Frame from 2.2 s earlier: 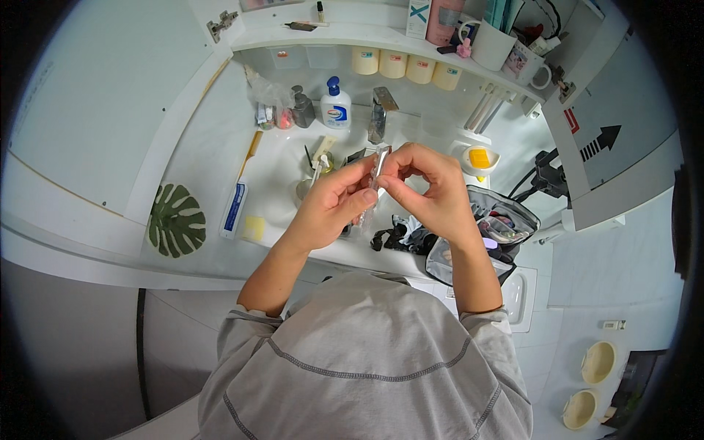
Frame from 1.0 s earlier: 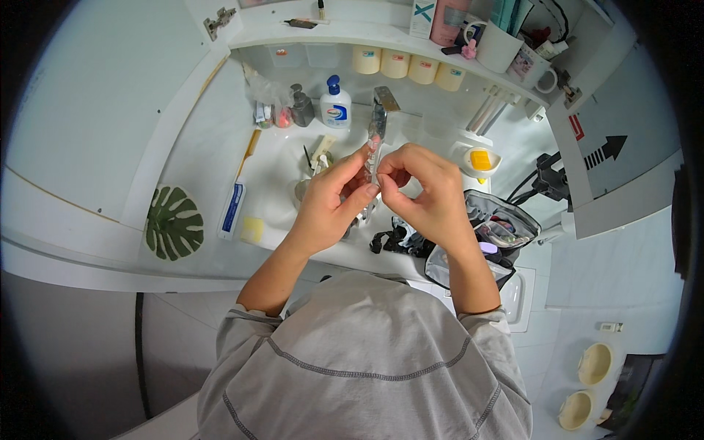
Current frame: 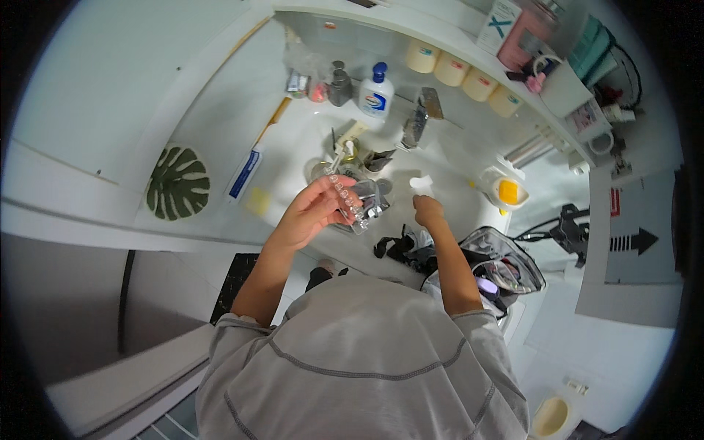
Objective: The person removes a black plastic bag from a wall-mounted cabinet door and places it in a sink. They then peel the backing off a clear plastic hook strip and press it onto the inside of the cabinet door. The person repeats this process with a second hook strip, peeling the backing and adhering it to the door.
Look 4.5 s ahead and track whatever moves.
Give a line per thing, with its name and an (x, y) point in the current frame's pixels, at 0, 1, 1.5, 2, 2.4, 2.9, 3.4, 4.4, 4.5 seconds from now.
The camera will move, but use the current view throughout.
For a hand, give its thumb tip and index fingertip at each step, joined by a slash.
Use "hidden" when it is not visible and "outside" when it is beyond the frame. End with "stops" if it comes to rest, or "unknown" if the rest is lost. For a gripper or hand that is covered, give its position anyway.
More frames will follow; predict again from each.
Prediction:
clear plastic hook strip: (345, 198) (202, 173) (141, 135) (107, 168) (84, 125) (77, 77) hidden hidden hidden
left hand: (335, 199)/(350, 181) (191, 196)/(203, 188) (177, 199)/(147, 176) (106, 183)/(92, 187) (72, 156)/(66, 162) (57, 118)/(52, 120) unknown
right hand: (415, 207)/(416, 204) (214, 169)/(213, 157) (163, 127)/(150, 123) (123, 144)/(116, 140) (111, 93)/(103, 87) (105, 37)/(106, 33) unknown

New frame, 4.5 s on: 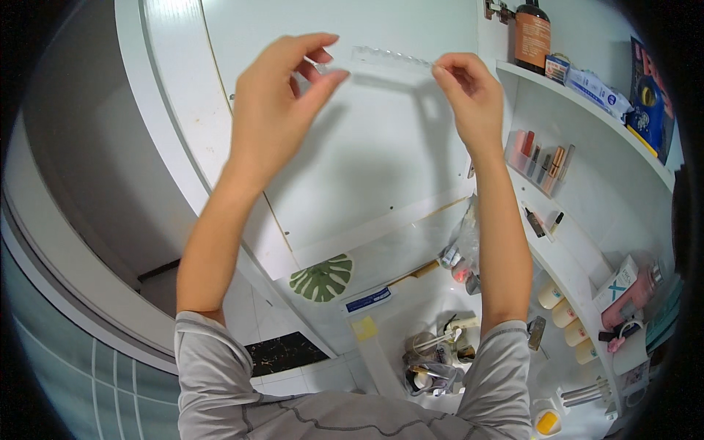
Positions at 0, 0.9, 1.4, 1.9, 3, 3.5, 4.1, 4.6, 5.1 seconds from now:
clear plastic hook strip: (394, 59) (426, 79) (419, 90) (386, 72) (408, 253) (511, 290) (521, 325) (514, 321) (507, 303)
left hand: (333, 71)/(336, 43) (362, 79)/(365, 74) (352, 100)/(355, 94) (282, 83)/(292, 69) (383, 246)/(379, 234) (472, 297)/(474, 296) (479, 335)/(485, 339) (464, 335)/(472, 335) (454, 315)/(461, 322)
right hand: (436, 71)/(436, 68) (486, 114)/(494, 111) (485, 118)/(490, 111) (430, 73)/(430, 72) (421, 262)/(406, 251) (456, 316)/(432, 291) (457, 341)/(439, 328) (453, 331)/(437, 315) (454, 322)/(437, 303)

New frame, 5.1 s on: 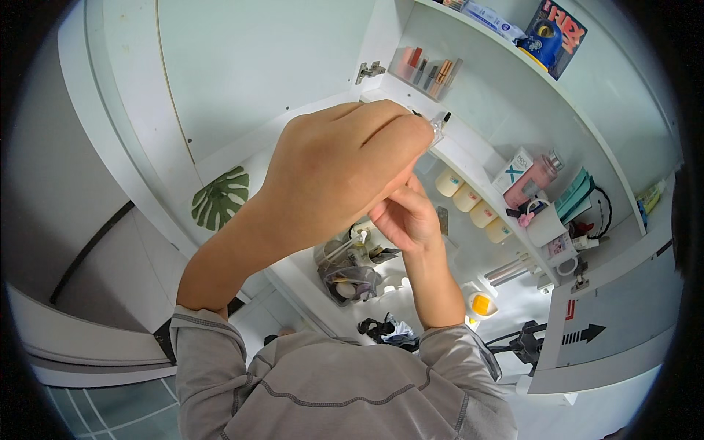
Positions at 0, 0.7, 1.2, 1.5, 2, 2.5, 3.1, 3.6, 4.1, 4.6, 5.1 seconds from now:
clear plastic hook strip: (437, 135) (430, 143) (426, 143) (417, 148) (389, 119) outside outside outside stops
left hand: (395, 146)/(409, 140) (396, 154)/(406, 142) (389, 148)/(401, 142) (382, 147)/(394, 137) (324, 122)/(330, 56) (177, 6)/outside outside outside outside outside outside
right hand: (387, 172)/(365, 160) (383, 174)/(363, 163) (385, 172)/(367, 164) (379, 177)/(360, 167) (391, 139)/(384, 134) outside outside outside stops

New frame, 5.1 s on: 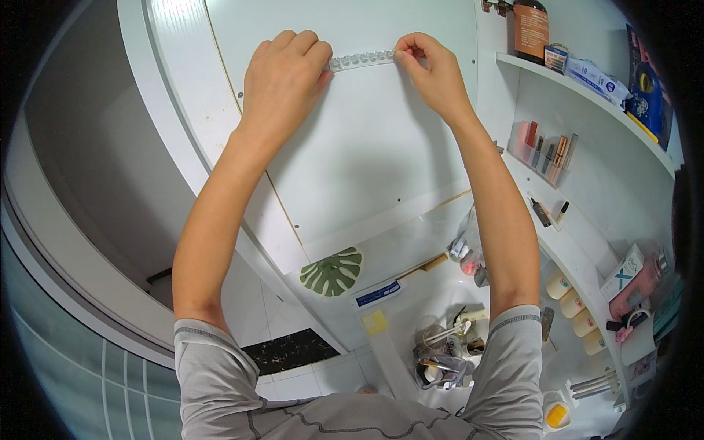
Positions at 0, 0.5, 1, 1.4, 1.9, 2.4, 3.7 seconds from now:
left hand: (324, 70)/(323, 59) (327, 69)/(324, 59) (327, 68)/(324, 59) (350, 137)/(363, 92) (349, 137)/(346, 85) (349, 132)/(343, 79) (250, 92)/(259, 75)
right hand: (400, 53)/(399, 53) (400, 54)/(400, 53) (399, 54)/(399, 53) (396, 53)/(397, 52) (405, 64)/(403, 49) (372, 95)/(365, 66) (397, 67)/(385, 49)

